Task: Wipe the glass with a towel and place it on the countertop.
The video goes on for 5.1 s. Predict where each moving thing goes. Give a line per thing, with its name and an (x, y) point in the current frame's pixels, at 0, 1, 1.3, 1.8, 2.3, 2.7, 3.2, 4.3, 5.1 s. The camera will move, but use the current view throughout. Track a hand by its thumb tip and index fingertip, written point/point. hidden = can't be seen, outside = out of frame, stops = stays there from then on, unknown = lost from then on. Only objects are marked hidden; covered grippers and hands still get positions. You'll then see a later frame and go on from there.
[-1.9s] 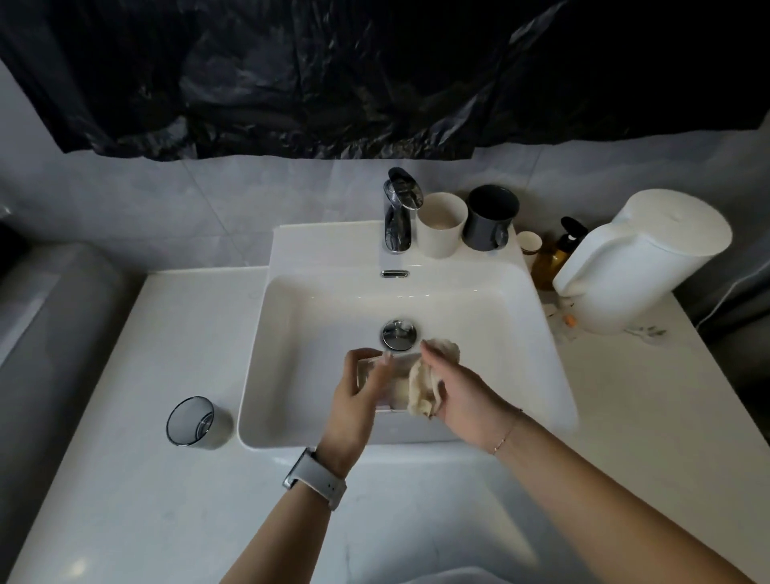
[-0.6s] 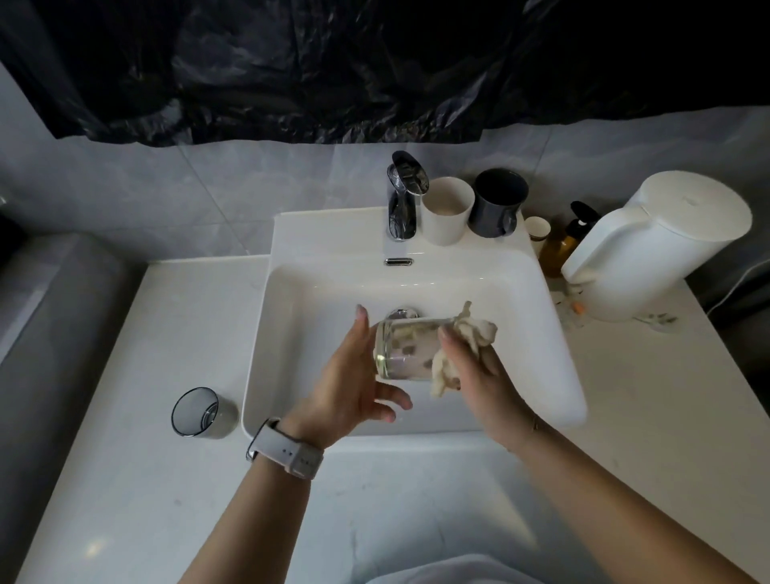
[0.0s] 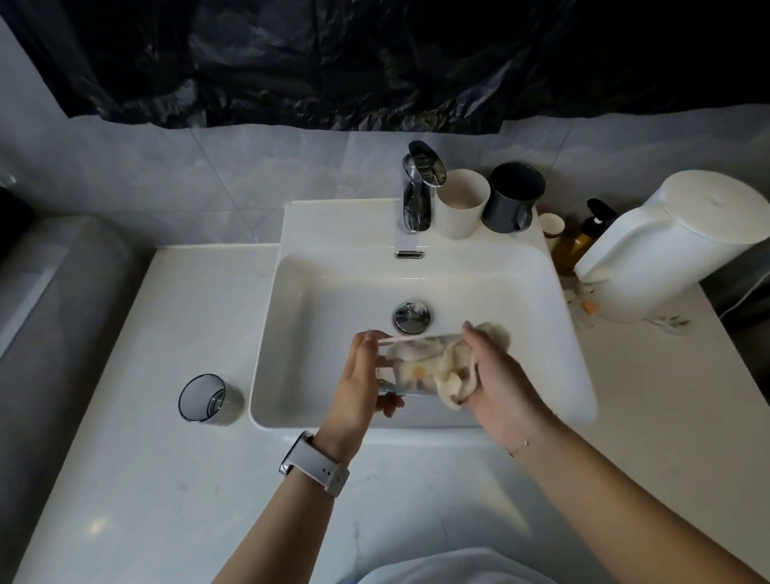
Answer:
clear iridescent drinking glass: (416, 366) (389, 367) (412, 375) (402, 353) (408, 355) (420, 351) (412, 353) (427, 349) (409, 349)
cream polka-dot towel: (463, 366) (395, 334) (403, 330) (432, 357) (450, 334) (450, 348) (451, 348) (475, 322) (443, 321)
left hand: (373, 333)/(395, 346) (367, 332)/(405, 341) (370, 339)/(377, 348) (376, 344)/(380, 327) (372, 306)/(429, 321) (397, 304)/(411, 318) (394, 300)/(405, 317) (427, 318)/(442, 318) (394, 311)/(425, 318)
right hand: (462, 321)/(449, 337) (375, 340)/(377, 339) (378, 314)/(393, 335) (407, 301)/(413, 328) (425, 342)/(421, 322) (430, 305)/(421, 330) (420, 308)/(397, 330) (453, 320)/(441, 319) (424, 325)/(401, 314)

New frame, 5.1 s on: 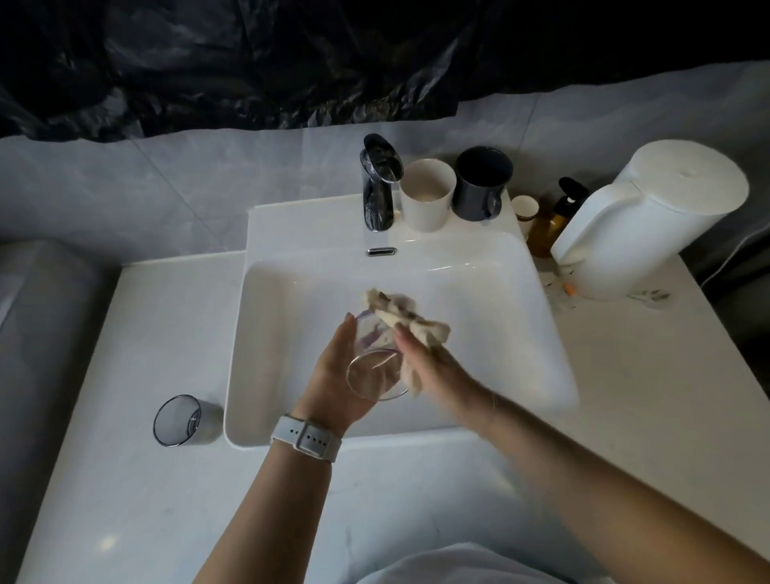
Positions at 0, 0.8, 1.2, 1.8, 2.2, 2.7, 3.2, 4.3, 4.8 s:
clear iridescent drinking glass: (378, 356) (398, 346) (394, 331) (374, 338) (381, 367) (378, 347) (385, 327) (399, 361) (399, 358)
cream polka-dot towel: (409, 325) (445, 339) (443, 312) (421, 348) (416, 351) (413, 342) (386, 382) (428, 367) (434, 348)
left hand: (360, 316)/(394, 321) (367, 292)/(386, 299) (361, 327)/(395, 345) (342, 325)/(349, 341) (366, 367)/(366, 371) (351, 345)/(368, 351) (398, 348)/(354, 301) (407, 397)/(405, 319) (370, 311)/(397, 325)
right hand: (387, 331)/(365, 321) (417, 301)/(380, 317) (411, 301)/(413, 282) (395, 360)/(381, 333) (392, 360)/(377, 344) (399, 331)/(383, 325) (423, 308)/(372, 323) (415, 297)/(375, 336) (402, 320)/(384, 347)

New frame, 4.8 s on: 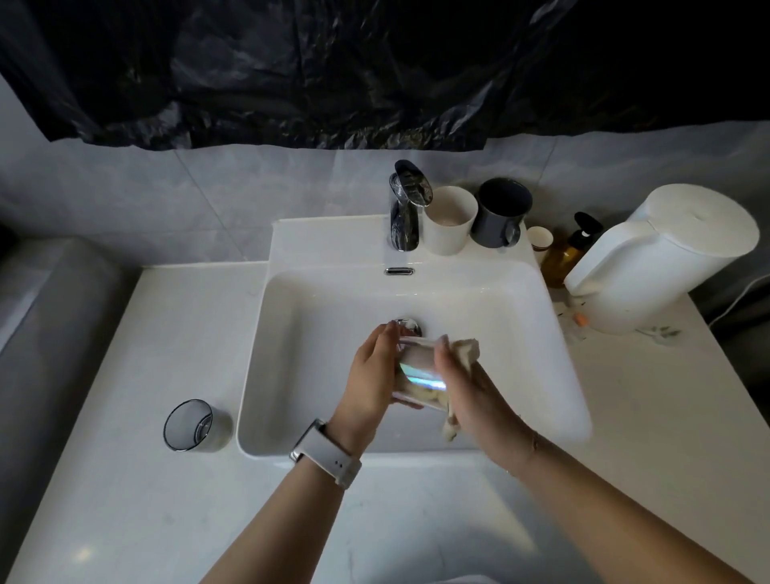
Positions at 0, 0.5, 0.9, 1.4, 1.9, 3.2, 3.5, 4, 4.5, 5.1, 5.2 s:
clear iridescent drinking glass: (422, 374) (438, 377) (427, 383) (429, 391) (423, 403) (386, 386) (372, 389) (382, 392) (411, 387) (413, 386) (418, 395)
cream polka-dot towel: (460, 367) (481, 371) (466, 370) (456, 408) (448, 370) (433, 350) (412, 389) (414, 397) (419, 439) (425, 437) (452, 434)
left hand: (395, 327)/(420, 343) (415, 323)/(444, 348) (408, 337)/(426, 363) (415, 354)/(418, 363) (411, 360)/(448, 396) (374, 363)/(402, 381) (374, 364)/(404, 373) (377, 358)/(407, 365) (395, 342)/(413, 366) (380, 349)/(388, 378) (390, 350)/(400, 381)
right hand: (429, 338)/(410, 363) (461, 335)/(441, 370) (432, 348)/(420, 375) (450, 325)/(426, 361) (410, 368)/(437, 394) (421, 360)/(410, 347) (428, 374)/(393, 337) (413, 376)/(423, 331) (418, 389)/(398, 383) (413, 401)/(414, 402) (442, 396)/(445, 398)

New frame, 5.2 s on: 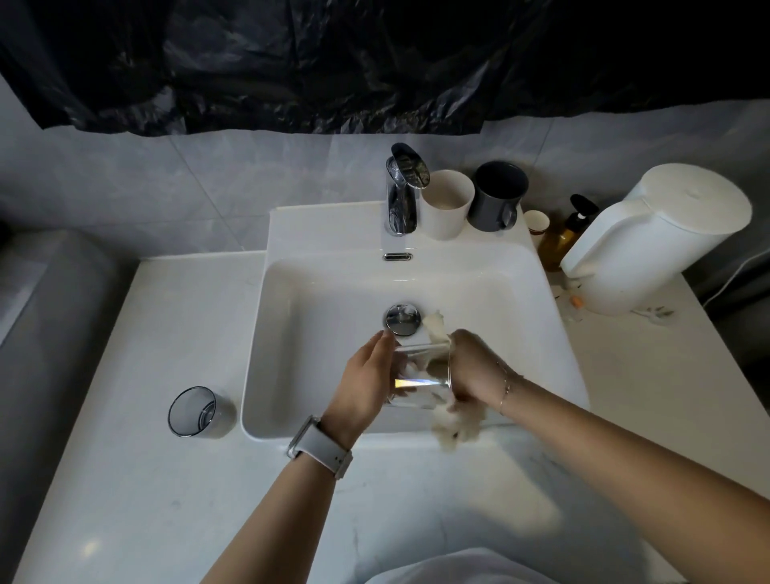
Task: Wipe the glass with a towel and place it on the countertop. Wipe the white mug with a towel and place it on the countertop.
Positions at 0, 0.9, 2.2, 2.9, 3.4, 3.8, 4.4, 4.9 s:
clear iridescent drinking glass: (419, 374) (407, 354) (404, 318) (380, 347) (206, 350) (89, 407) (152, 421) (149, 422)
cream polka-dot towel: (452, 412) (461, 404) (466, 308) (391, 331) (321, 345) (295, 370) (323, 382) (316, 337)
left hand: (391, 331)/(401, 361) (373, 322)/(389, 337) (368, 306)/(410, 300) (409, 382)/(374, 308) (245, 360)/(187, 329) (127, 398)/(66, 394) (180, 427)/(134, 409) (282, 397)/(239, 336)
right hand: (443, 375)/(445, 377) (432, 356)/(426, 372) (470, 274)/(437, 275) (396, 295)/(406, 342) (327, 335)/(310, 316) (282, 339)/(294, 315) (312, 370)/(310, 372) (313, 300)/(328, 329)

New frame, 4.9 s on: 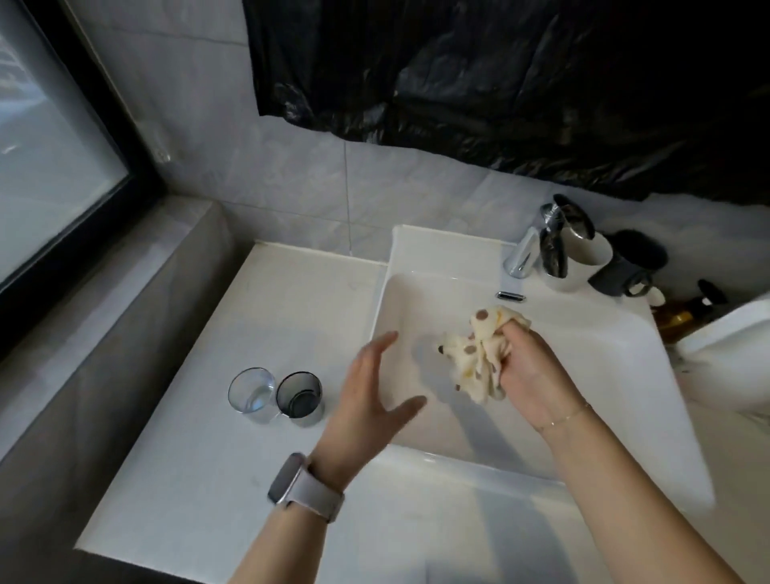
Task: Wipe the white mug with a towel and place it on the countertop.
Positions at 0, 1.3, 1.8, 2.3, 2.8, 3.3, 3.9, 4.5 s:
cream polka-dot towel: (481, 354) (603, 348) (579, 365) (566, 376) (535, 374) (559, 402) (572, 391) (544, 402)
left hand: (425, 403)/(396, 334) (575, 356)/(576, 339) (518, 338)/(542, 349) (507, 342)/(515, 368) (496, 343)/(520, 359) (552, 371)/(579, 384) (527, 359)/(556, 372) (536, 351)/(531, 379)
right hand: (483, 318)/(499, 349) (615, 317)/(620, 299) (607, 334)/(591, 329) (553, 385)/(581, 369) (546, 370)/(548, 366) (593, 358)/(567, 355) (618, 364)/(611, 377) (543, 402)/(564, 399)

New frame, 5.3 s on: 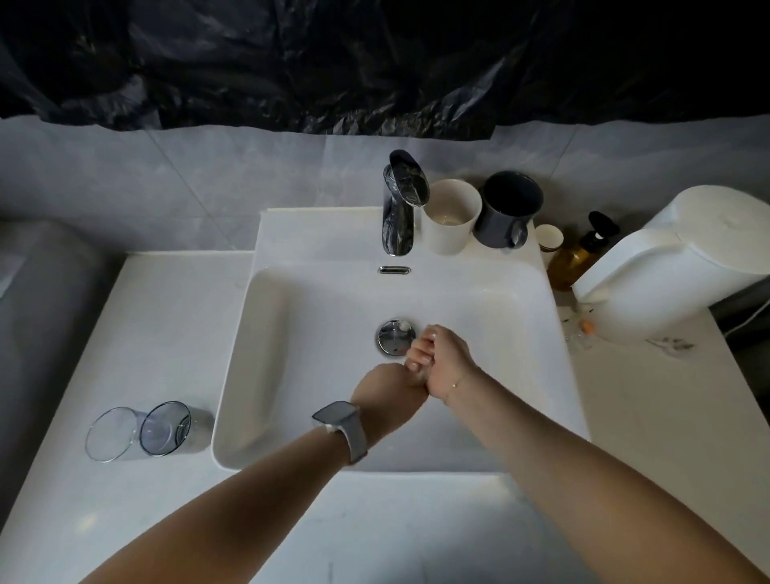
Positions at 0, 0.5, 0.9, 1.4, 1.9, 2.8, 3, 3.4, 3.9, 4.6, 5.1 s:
cream polka-dot towel: (420, 367) (422, 360) (430, 352) (409, 352) (414, 360) (425, 380) (405, 363) (420, 394) (441, 393) (515, 320) (533, 318)
left hand: (415, 377)/(410, 394) (402, 362)/(415, 355) (418, 398)/(400, 371) (401, 348)/(392, 348) (401, 332)/(392, 332) (373, 359)/(391, 368) (339, 350)/(359, 346) (421, 325)/(439, 336) (453, 279)/(446, 305) (477, 258)/(426, 212) (477, 238)/(434, 205)
right hand: (421, 338)/(432, 341) (418, 352)/(425, 355) (446, 379)/(406, 315) (411, 379)/(415, 374) (397, 376)/(416, 353) (477, 358)/(458, 361) (516, 347)/(493, 360) (432, 395)/(426, 359) (447, 379)/(429, 391) (563, 294)/(523, 286) (570, 298)/(546, 285)

